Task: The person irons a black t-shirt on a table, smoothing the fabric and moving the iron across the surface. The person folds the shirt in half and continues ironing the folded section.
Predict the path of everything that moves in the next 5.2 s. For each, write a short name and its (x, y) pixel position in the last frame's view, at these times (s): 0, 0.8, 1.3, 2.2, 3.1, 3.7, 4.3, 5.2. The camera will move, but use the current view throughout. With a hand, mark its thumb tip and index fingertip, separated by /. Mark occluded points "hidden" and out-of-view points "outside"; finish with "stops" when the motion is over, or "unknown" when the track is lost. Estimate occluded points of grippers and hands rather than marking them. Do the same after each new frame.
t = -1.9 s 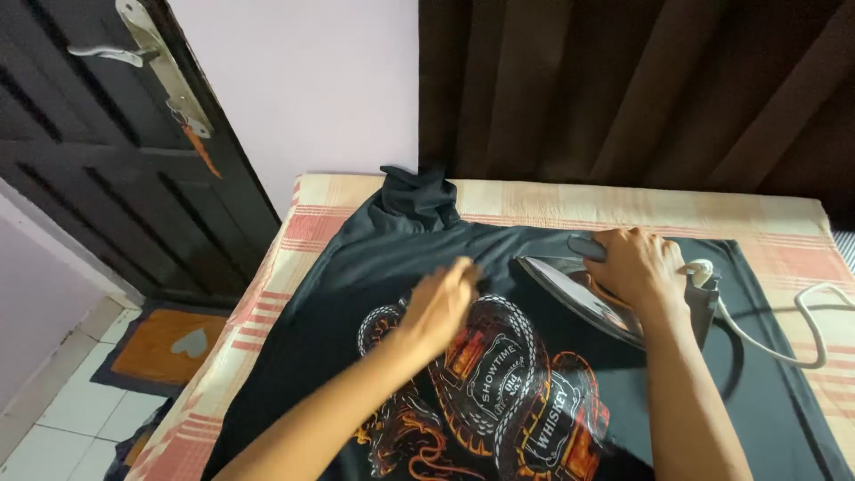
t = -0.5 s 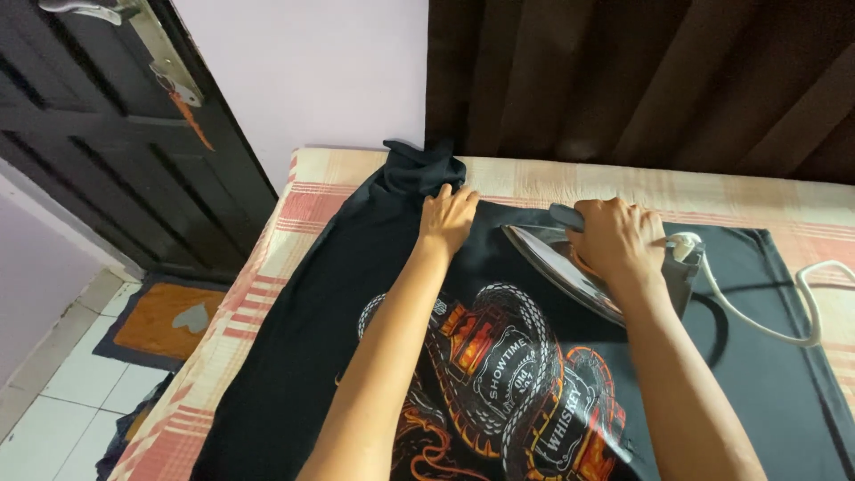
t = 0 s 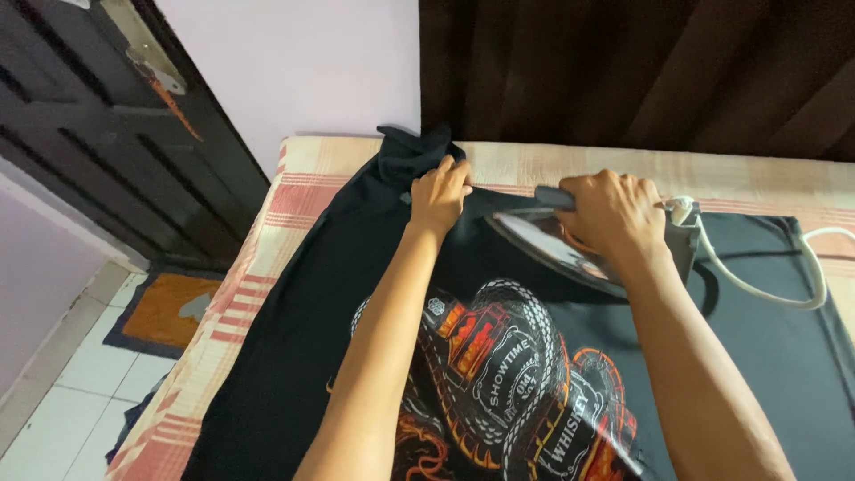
clothes iron with white cord: (588, 251) (526, 267) (504, 243) (401, 237) (406, 236) (379, 253) (417, 240) (386, 242)
black t-shirt with dragon print: (494, 367) (480, 387) (481, 369) (426, 391) (426, 402) (410, 406) (447, 369) (445, 378)
left hand: (467, 189)/(463, 185) (347, 259)/(342, 239) (350, 190)/(336, 189) (278, 265)/(274, 261) (271, 292)/(271, 286) (252, 294)/(257, 288) (329, 201)/(316, 201) (306, 190)/(307, 195)
right hand: (567, 212)/(566, 199) (504, 235)/(505, 220) (481, 213)/(483, 196) (381, 209)/(375, 190) (377, 196)/(389, 192) (344, 239)/(352, 213) (386, 202)/(394, 199) (353, 227)/(359, 212)

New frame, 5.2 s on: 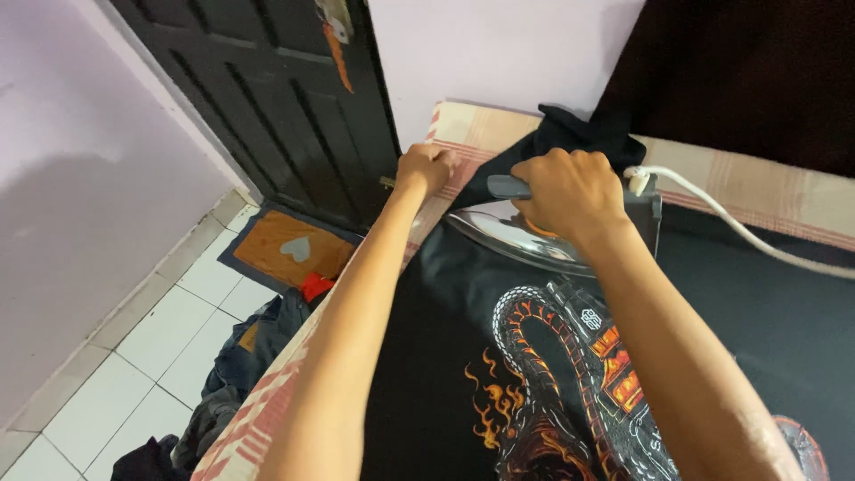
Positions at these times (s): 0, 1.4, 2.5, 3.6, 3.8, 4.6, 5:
clothes iron with white cord: (550, 230) (551, 225) (569, 240) (553, 216) (540, 227) (539, 219) (543, 219)
black t-shirt with dragon print: (594, 394) (584, 411) (592, 400) (586, 389) (589, 388) (580, 411) (577, 406)
left hand: (457, 157)/(454, 163) (410, 266)/(399, 257) (414, 232)/(402, 238) (483, 161)/(482, 152) (484, 161)/(479, 151) (414, 266)/(407, 262) (405, 268)/(404, 250)
right hand: (519, 207)/(527, 191) (535, 193)/(533, 171) (547, 211)/(549, 192) (529, 186)/(530, 175) (517, 206)/(520, 198) (532, 188)/(530, 184) (526, 187)/(529, 173)

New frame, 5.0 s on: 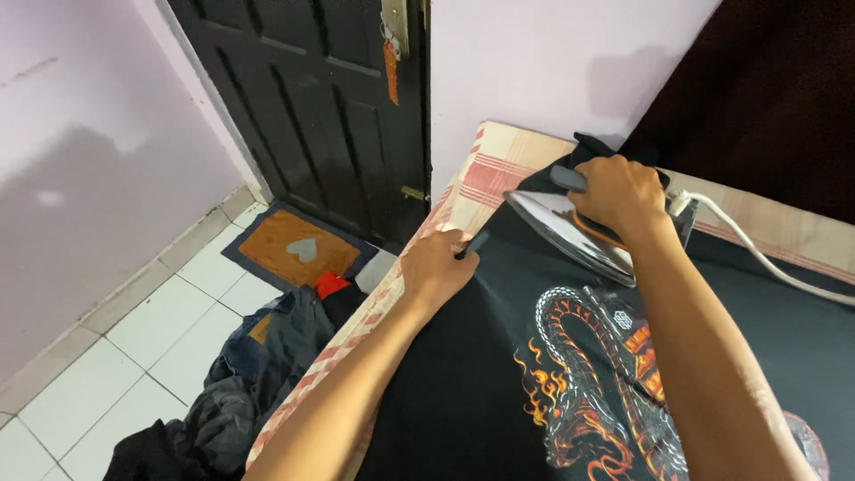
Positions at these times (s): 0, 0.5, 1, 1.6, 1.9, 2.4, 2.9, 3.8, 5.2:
clothes iron with white cord: (590, 224) (591, 234) (590, 230) (580, 242) (576, 249) (565, 250) (587, 229) (590, 238) (624, 242)
left hand: (469, 256)/(464, 242) (466, 250)/(461, 240) (474, 250)/(469, 243) (462, 251)/(458, 248) (463, 272)/(451, 256) (443, 269)/(434, 253) (451, 269)/(443, 267) (466, 257)/(456, 253) (519, 188)/(499, 200)
right hand: (579, 195)/(580, 184) (582, 206)/(580, 189) (584, 199)/(576, 183) (563, 221)/(560, 199) (560, 229)/(555, 211) (547, 228)/(542, 210) (574, 203)/(580, 188) (571, 217)/(567, 195) (607, 221)/(596, 207)

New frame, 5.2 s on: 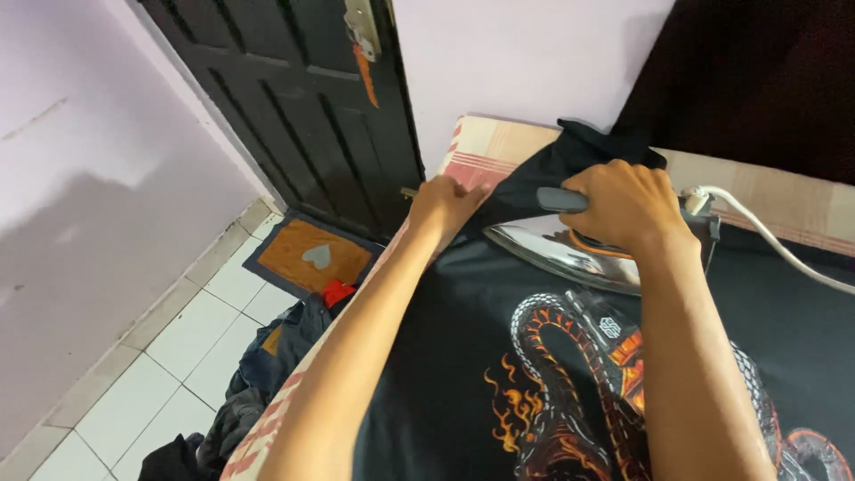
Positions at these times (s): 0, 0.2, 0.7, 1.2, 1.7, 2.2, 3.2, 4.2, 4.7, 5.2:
clothes iron with white cord: (594, 243) (608, 238) (585, 240) (577, 235) (546, 307) (517, 311) (484, 322) (468, 325) (516, 295) (549, 285)
black t-shirt with dragon print: (615, 398) (614, 402) (604, 404) (603, 409) (619, 421) (622, 425) (600, 415) stops
left hand: (482, 190)/(467, 203) (510, 188)/(494, 190) (506, 176)/(495, 168) (445, 204)/(435, 208) (400, 343)/(389, 335) (382, 335)/(382, 329) (359, 294)/(358, 293) (350, 289)/(355, 289) (359, 294)/(359, 290) (403, 303)/(385, 304)
right hand: (573, 222)/(563, 206) (587, 214)/(581, 192) (556, 218)/(557, 200) (559, 201)/(557, 194) (524, 294)/(518, 267) (493, 296)/(482, 268) (460, 308)/(454, 274) (447, 303)/(457, 293) (484, 275)/(484, 243) (527, 262)/(525, 237)

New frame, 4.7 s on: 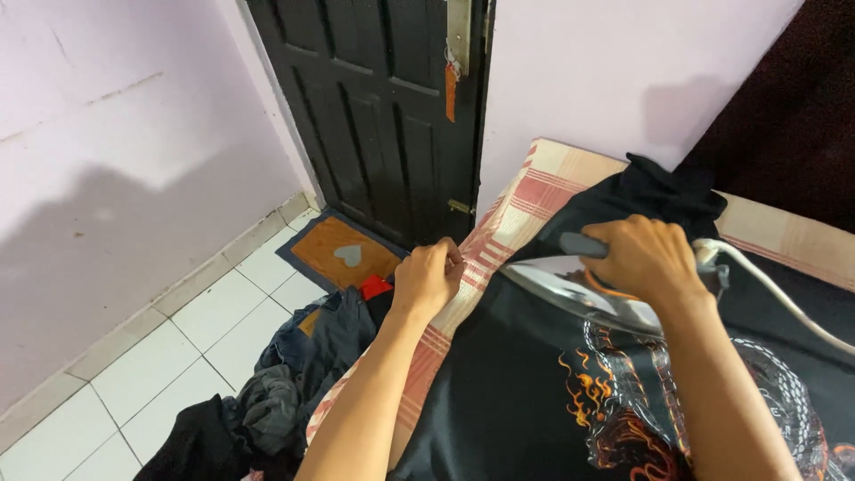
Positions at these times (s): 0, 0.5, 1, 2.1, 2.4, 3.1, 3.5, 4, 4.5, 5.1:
clothes iron with white cord: (608, 286) (639, 281) (586, 307) (641, 272) (646, 267) (652, 249) (647, 257) (669, 289) outside (789, 359)
left hand: (457, 268)/(457, 265) (502, 280)/(482, 279) (462, 260)/(466, 259) (521, 289)/(523, 272) (549, 312)/(551, 279) (529, 278)/(529, 268) (525, 268)/(533, 262) (522, 294)/(528, 259) (489, 308)/(520, 302) (487, 307)/(518, 310)
right hand: (582, 264)/(581, 239) (621, 258)/(618, 238) (564, 297)/(550, 271) (625, 242)/(622, 226) (637, 230)/(630, 220) (634, 212)/(643, 210) (633, 229)/(625, 212) (647, 265)/(648, 256) (710, 453)/(699, 444) (788, 323)/(806, 320)

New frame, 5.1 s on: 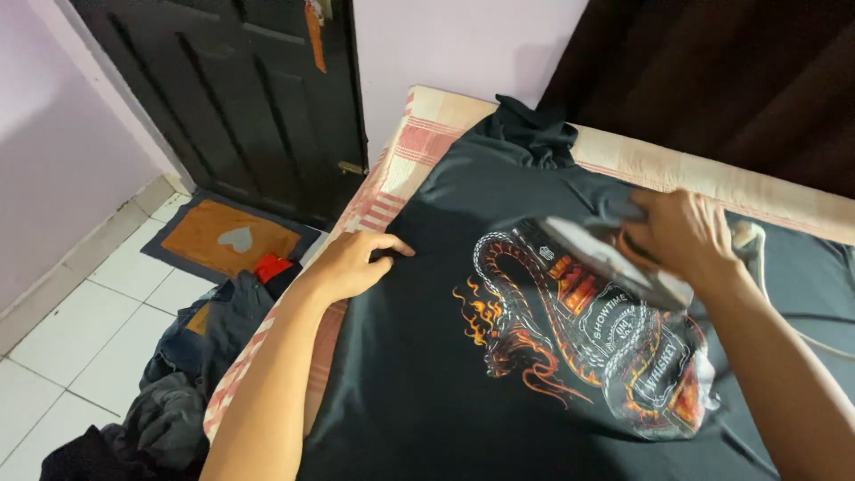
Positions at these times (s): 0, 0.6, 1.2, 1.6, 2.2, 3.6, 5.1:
clothes iron with white cord: (631, 257) (756, 351) (812, 432) (772, 398) (715, 441) (658, 265) (770, 274)
black t-shirt with dragon print: (568, 327) (568, 327) (568, 327) (575, 341) hidden (585, 338) (585, 338)
left hand: (382, 260)/(413, 257) (394, 263)/(418, 259) outside outside unknown
right hand: (628, 228)/(640, 223) (755, 313)/(764, 304) (814, 398)/(816, 390) (767, 362)/(781, 362) (708, 413)/(723, 410) (648, 233)/(652, 228) (758, 234)/(770, 236)

